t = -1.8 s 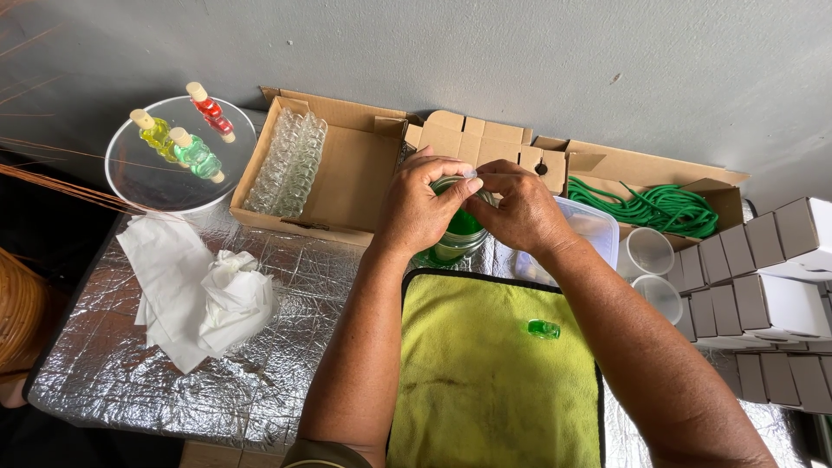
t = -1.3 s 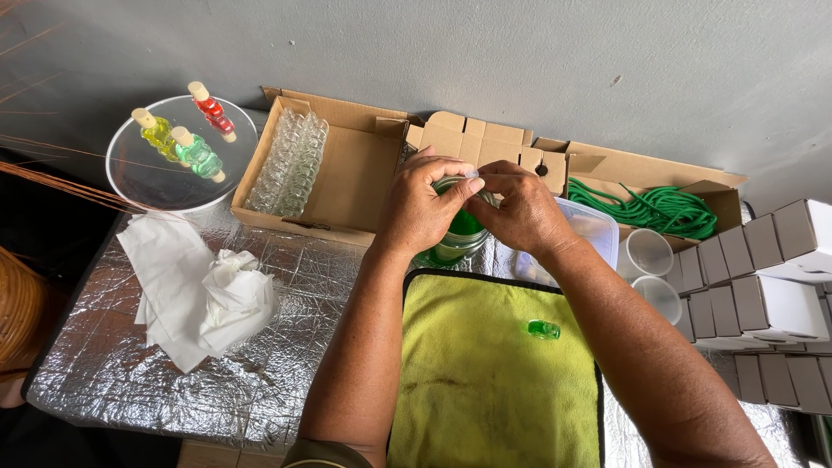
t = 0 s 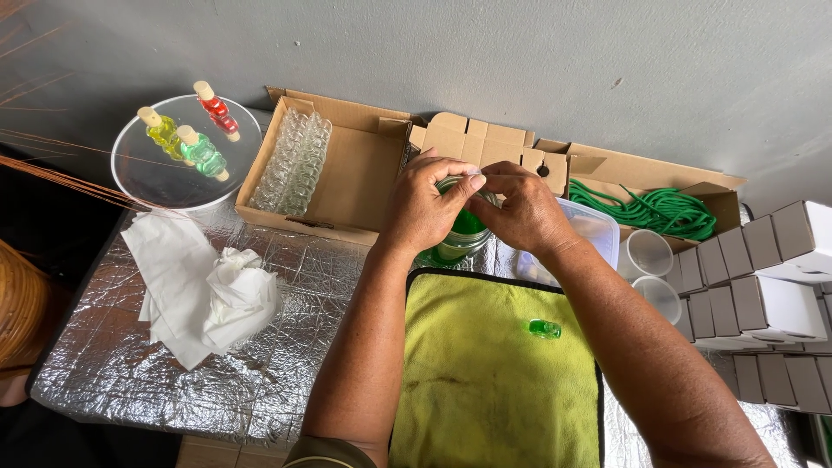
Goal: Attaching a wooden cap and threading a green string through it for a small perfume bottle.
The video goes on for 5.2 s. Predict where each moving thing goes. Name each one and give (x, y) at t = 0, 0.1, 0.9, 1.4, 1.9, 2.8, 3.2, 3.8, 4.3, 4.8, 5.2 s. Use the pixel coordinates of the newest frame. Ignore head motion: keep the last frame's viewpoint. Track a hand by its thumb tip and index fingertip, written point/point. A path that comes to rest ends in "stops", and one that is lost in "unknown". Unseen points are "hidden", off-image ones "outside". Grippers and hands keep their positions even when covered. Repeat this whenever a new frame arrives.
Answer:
small glass bottle of green liquid: (545, 329) (545, 329) (545, 329) (545, 329) (545, 329) (545, 329) (545, 329) (545, 329) (545, 329) (553, 330) (580, 252)
clear plastic syringe: (477, 178) (477, 178) (479, 179) (479, 178) (479, 177) (480, 177) (486, 178) (538, 169) (633, 197) (675, 217) (751, 224)
left hand: (484, 178)/(477, 170) (482, 177)/(475, 169) (482, 176)/(475, 169) (482, 176)/(475, 169) (483, 176)/(476, 168) (484, 175)/(477, 168) (492, 180)/(483, 172) (578, 307)/(553, 278) (550, 361)/(545, 300) (560, 342)/(561, 323) (596, 264)/(588, 247)
right hand: (466, 198)/(467, 189) (467, 197)/(467, 190) (467, 198)/(467, 191) (467, 198)/(466, 188) (466, 197)/(465, 189) (464, 200)/(467, 185) (464, 193)/(469, 186) (545, 161)/(537, 166) (647, 189)/(636, 192) (689, 211)/(676, 204) (786, 224)/(767, 221)

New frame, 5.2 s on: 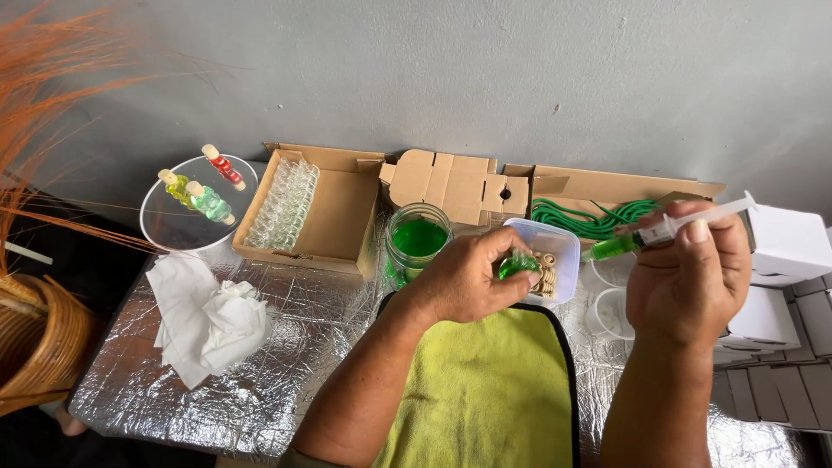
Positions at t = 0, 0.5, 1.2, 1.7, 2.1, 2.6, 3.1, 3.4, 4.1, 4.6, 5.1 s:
small glass bottle of green liquid: (517, 266) (552, 271) (486, 230) (461, 288) (474, 311) (478, 316) (489, 326) (494, 321) stops
clear plastic syringe: (666, 230) (667, 232) (590, 222) (453, 196) (436, 215) (422, 223) (467, 223) (602, 230) (605, 258) hidden hidden
left hand: (529, 278)/(522, 261) (567, 286)/(572, 264) (472, 209)/(494, 227) (451, 263)/(471, 280) (469, 277)/(487, 304) (480, 286)/(495, 303) (498, 308)/(492, 321) (503, 334)/(503, 326) (499, 326)/(504, 318) (500, 328)/(504, 321) (506, 330)/(507, 317)
right hand: (694, 228)/(680, 226) (695, 231)/(680, 219) (600, 220)/(619, 193) (452, 199)/(468, 157) (431, 220)/(428, 184) (422, 224)/(423, 215) (467, 210)/(463, 197) (603, 218)/(604, 207) (607, 260)/(601, 251) (620, 316)/(629, 334) (622, 316)/(630, 331)

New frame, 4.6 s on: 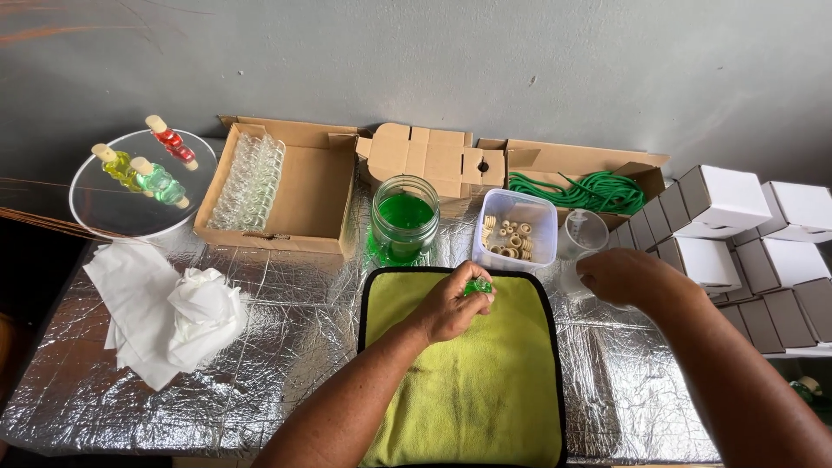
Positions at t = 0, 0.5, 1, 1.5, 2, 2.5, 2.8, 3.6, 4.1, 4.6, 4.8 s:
small glass bottle of green liquid: (477, 287) (477, 289) (478, 289) (477, 289) (476, 288) (474, 288) (475, 288) (480, 293) (488, 308) stops
left hand: (486, 296)/(488, 289) (493, 297)/(491, 286) (493, 298)/(491, 286) (490, 297)/(488, 292) (488, 298)/(487, 293) (489, 294)/(487, 291) (488, 297)/(486, 292) (492, 300)/(490, 295) (492, 287)/(500, 298) stops
right hand: (589, 277)/(597, 292) (589, 277)/(595, 290) (591, 281)/(594, 287) (582, 289)/(582, 292) (589, 309)/(581, 296) (583, 303)/(577, 294) (588, 302)/(583, 285) (589, 300)/(590, 291) (490, 299)/(487, 293) stops

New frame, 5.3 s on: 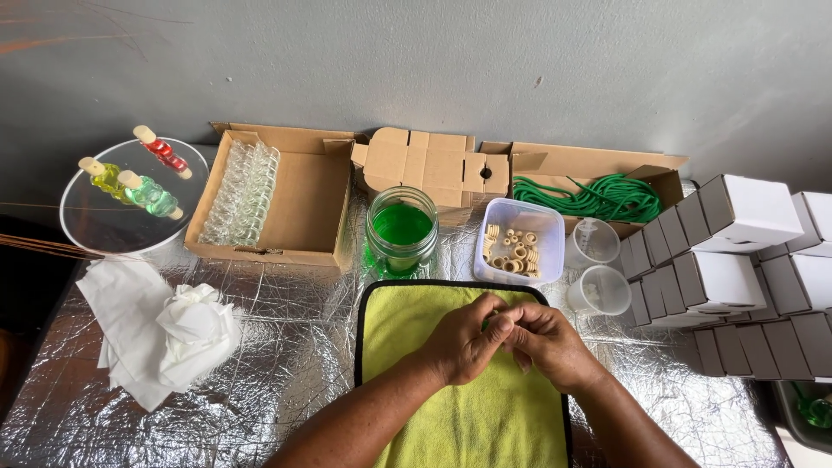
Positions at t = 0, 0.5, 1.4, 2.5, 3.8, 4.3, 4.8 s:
small glass bottle of green liquid: (490, 322) (492, 311) (496, 289) hidden (341, 164) (354, 163) (366, 163)
left hand: (508, 320)/(510, 318) (497, 307)/(507, 299) (498, 255)/(523, 262) (562, 333)/(555, 346) (294, 165)/(338, 135) (583, 371)/(549, 375) (325, 152)/(366, 135)
right hand: (500, 327)/(496, 335) (499, 316)/(487, 321) (492, 328)/(488, 324) (503, 340)/(492, 343) (487, 341)/(484, 329) (492, 344)/(489, 348) (486, 340)/(481, 329)

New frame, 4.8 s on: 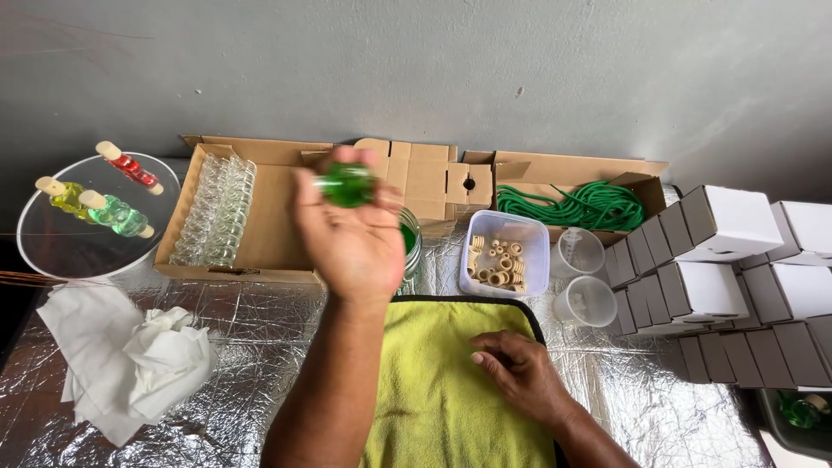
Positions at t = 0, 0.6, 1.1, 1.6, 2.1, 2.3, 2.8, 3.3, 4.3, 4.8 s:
small glass bottle of green liquid: (345, 185) (384, 192) (361, 189) (338, 186) (389, 197) (409, 202) (381, 195) (351, 189) (361, 194) (367, 196)
left hand: (300, 175)/(343, 156) (347, 180)/(384, 161) (564, 403)/(522, 398) (293, 184)/(339, 158) (568, 329)/(574, 344) (373, 189)/(414, 173) (562, 384)/(529, 383) (308, 187)/(350, 161) (479, 266)/(497, 287) (327, 193)/(375, 172)
right hand: (474, 357)/(470, 344) (472, 358)/(468, 345) (475, 354)/(469, 343) (472, 355)/(467, 344) (474, 354)/(478, 371) (471, 357)/(466, 342) stops

